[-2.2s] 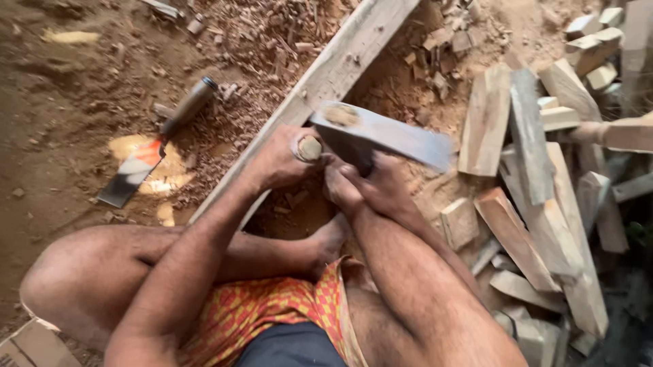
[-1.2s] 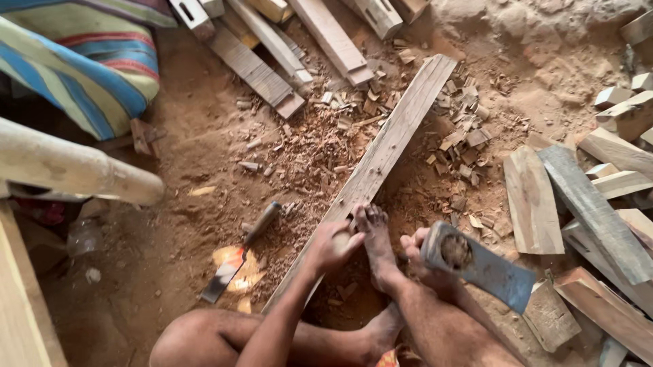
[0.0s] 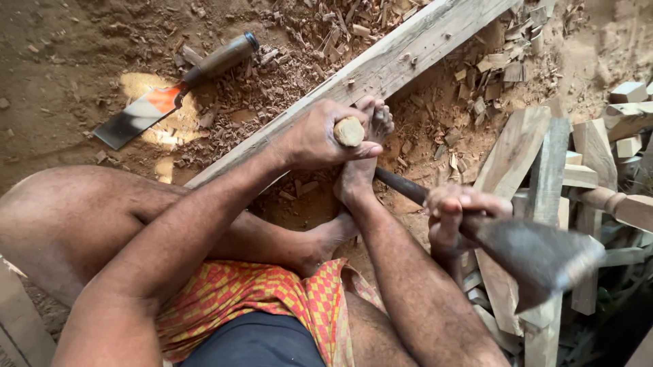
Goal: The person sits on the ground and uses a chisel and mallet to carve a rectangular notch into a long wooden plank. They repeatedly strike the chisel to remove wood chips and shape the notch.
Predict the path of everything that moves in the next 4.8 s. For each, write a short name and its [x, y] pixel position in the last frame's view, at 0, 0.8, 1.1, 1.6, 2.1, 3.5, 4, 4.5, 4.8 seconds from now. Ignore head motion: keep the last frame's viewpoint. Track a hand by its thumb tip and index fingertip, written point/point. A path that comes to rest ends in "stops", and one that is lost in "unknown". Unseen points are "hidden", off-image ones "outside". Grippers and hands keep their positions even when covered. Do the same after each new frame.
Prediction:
metal adze with dark handle: [505, 241] [593, 208] [397, 141] [397, 129] [476, 191] [396, 136] [506, 184] [470, 187] [480, 200]
narrow chisel with light wooden handle: [349, 133] [364, 134] [321, 146] [318, 144] [315, 142] hidden [338, 118] [336, 106] [336, 114]
left hand: [374, 155]/[358, 146] [374, 148]/[369, 139] [345, 159]/[332, 149] [362, 139]/[351, 128] [336, 147]/[322, 145] [363, 121]/[358, 111] [358, 132]/[354, 118] [354, 126]/[337, 122] [370, 111]/[367, 106]
right hand: [366, 123]/[363, 102] [376, 136]/[356, 121] [389, 152]/[375, 144] [410, 148]/[409, 129] [375, 112]/[365, 112] [378, 152]/[383, 141] [440, 150]/[448, 133] [418, 148]/[420, 126] [358, 104]/[356, 89]

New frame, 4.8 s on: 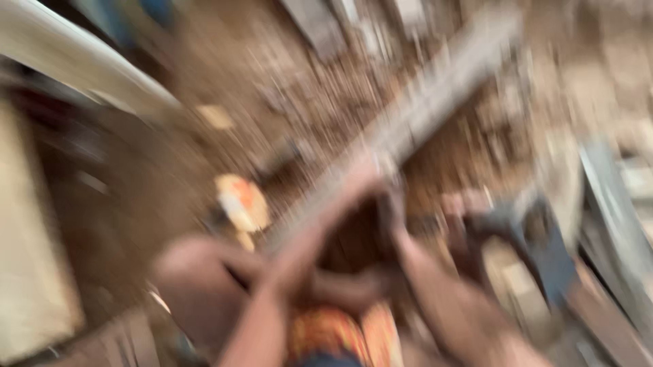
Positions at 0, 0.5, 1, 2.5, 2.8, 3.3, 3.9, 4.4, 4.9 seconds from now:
metal adze with dark handle: [522, 234] [546, 271] [599, 263] [399, 180] [469, 233] [488, 242] [502, 260] [487, 240] [495, 250]
narrow chisel with light wooden handle: [361, 186] [359, 196] [378, 196] [353, 195] [368, 182] [363, 178] [367, 184] [365, 177] [361, 184]
left hand: [391, 178]/[388, 175] [390, 209]/[377, 202] [402, 211]/[388, 205] [378, 208]/[381, 184] [387, 185]/[376, 196] [378, 181]/[368, 201] [379, 179]/[367, 197] [378, 175]/[366, 195] [374, 183]/[359, 203]
right hand: [382, 176]/[379, 166] [378, 192]/[384, 164] [398, 191]/[381, 189] [393, 201]/[393, 186] [387, 176]/[381, 165] [383, 174]/[375, 168] [381, 167]/[373, 172] [381, 168]/[374, 158] [384, 165]/[376, 165]

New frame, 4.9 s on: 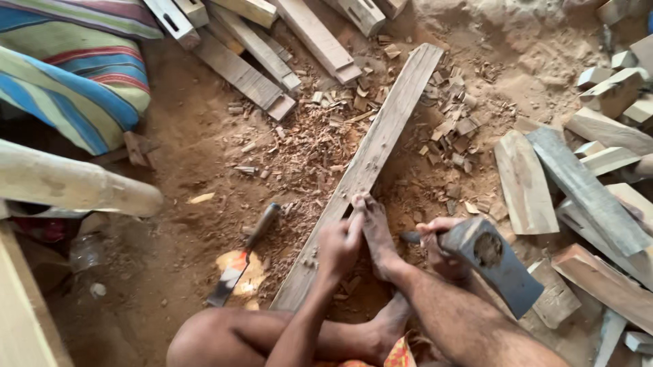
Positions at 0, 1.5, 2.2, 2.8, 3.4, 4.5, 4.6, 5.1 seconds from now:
metal adze with dark handle: [484, 255] [475, 245] [464, 228] [453, 211] [525, 246] [567, 272] [563, 264] [450, 213]
narrow chisel with light wooden handle: [345, 226] [359, 197] [278, 254] [263, 260] [271, 280] [351, 232] [360, 233] [361, 239]
left hand: [355, 222]/[347, 244] [377, 203]/[365, 197] [314, 250]/[298, 222] [318, 263]/[289, 235] [324, 261]/[300, 247] [373, 237]/[362, 238] [379, 240]/[369, 238] [378, 243]/[369, 233]
right hand: [360, 203]/[354, 205] [432, 225]/[432, 220] [419, 220]/[425, 213] [401, 206]/[399, 199] [353, 211]/[353, 209] [374, 219]/[363, 215] [374, 219]/[363, 214] [376, 226]/[364, 227]

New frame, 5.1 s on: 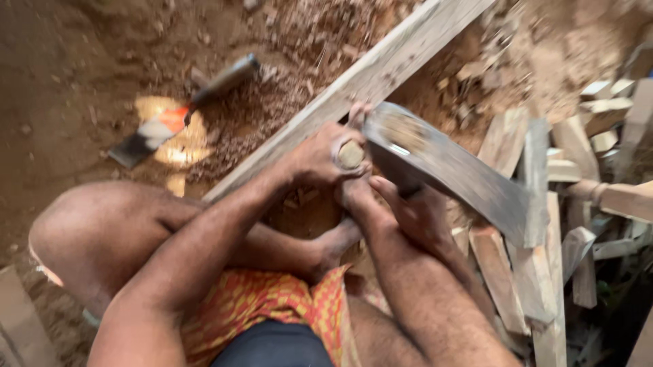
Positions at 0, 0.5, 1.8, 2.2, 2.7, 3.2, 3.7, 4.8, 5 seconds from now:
metal adze with dark handle: [434, 163] [383, 150] [473, 197] [455, 189] [474, 212] [508, 245] [498, 259] [376, 146] [563, 200]
narrow chisel with light wooden handle: [350, 155] hidden [335, 133] [355, 101] [324, 156] [305, 174] [266, 166] [313, 141] [328, 129]
left hand: [368, 168]/[362, 153] [366, 163]/[366, 143] [347, 139]/[338, 143] [375, 119]/[355, 118] [357, 157]/[341, 153] [345, 163]/[325, 173] [336, 156]/[313, 161] [350, 139]/[335, 138] [356, 137]/[340, 134]
right hand: [352, 142]/[337, 137] [366, 140]/[344, 127] [425, 162]/[438, 167] [411, 154]/[422, 158] [351, 127]/[361, 102] [346, 137]/[354, 107] [348, 132]/[345, 108] [379, 154]/[373, 141] [497, 160]/[504, 144]

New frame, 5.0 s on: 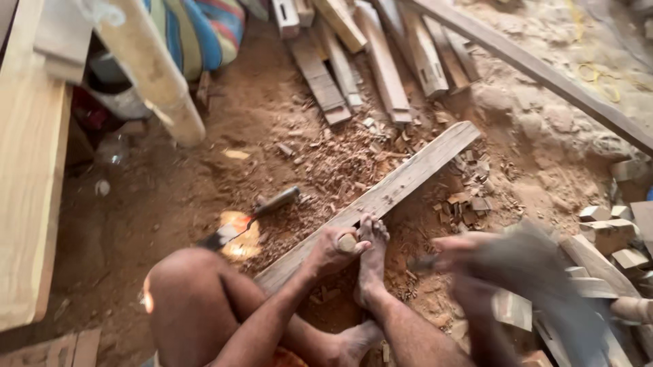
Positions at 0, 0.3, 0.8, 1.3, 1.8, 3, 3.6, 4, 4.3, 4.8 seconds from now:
metal adze with dark handle: [515, 270] [371, 247] [511, 311] [414, 269] [455, 301] [460, 309] [442, 322] [474, 318] [508, 333] [535, 345]
narrow chisel with light wooden handle: [346, 243] [347, 244] [348, 245] [335, 252] [325, 271] [365, 231] [358, 237] [358, 231] [325, 234] [342, 252]
left hand: [367, 247]/[355, 247] [364, 249]/[353, 248] [365, 251]/[357, 248] [360, 249]/[351, 257] [348, 259]/[337, 273] [380, 232]/[371, 234] [372, 240]/[362, 235] [379, 245]/[370, 242] [351, 239]/[336, 242] [363, 250]/[351, 253]
right hand: [459, 245]/[457, 232] [369, 252]/[362, 245] [422, 246]/[414, 239] [388, 246]/[383, 236] [374, 228]/[369, 222] [367, 244]/[367, 233] [359, 249]/[360, 236] [360, 249]/[369, 234] [363, 243]/[374, 230] [368, 250]/[380, 236]

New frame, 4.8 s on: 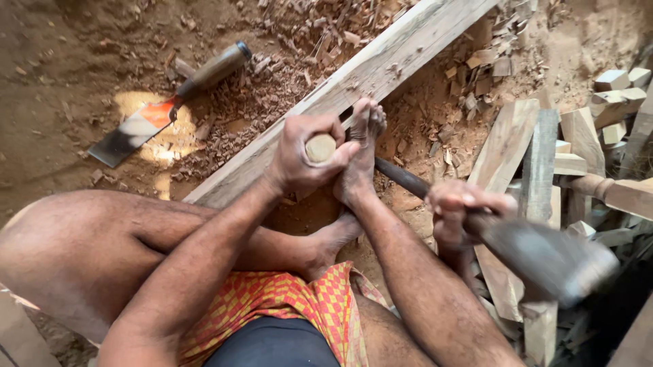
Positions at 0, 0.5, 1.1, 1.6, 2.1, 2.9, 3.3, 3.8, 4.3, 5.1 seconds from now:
metal adze with dark handle: [515, 245] [383, 143] [422, 142] [371, 124] [430, 185] [412, 189] [410, 196] [455, 217] [511, 237] [512, 196]
narrow chisel with light wooden handle: [319, 148] [316, 143] [311, 125] [312, 134] [290, 143] [264, 142] [331, 93] [351, 101] [255, 111] [222, 120]
left hand: [351, 148]/[332, 149] [336, 144]/[331, 125] [340, 133]/[328, 132] [335, 140]/[334, 118] [327, 140]/[310, 142] [313, 123]/[302, 132] [345, 101]/[340, 95] [364, 109]/[363, 106] [292, 108]/[284, 96] [340, 177]/[323, 135]
right hand: [348, 124]/[365, 103] [369, 173]/[376, 147] [401, 144]/[401, 116] [372, 144]/[363, 119] [377, 123]/[397, 99] [342, 116]/[343, 85] [334, 101]/[336, 78] [347, 110]/[350, 94] [354, 123]/[361, 96] [400, 125]/[406, 112]

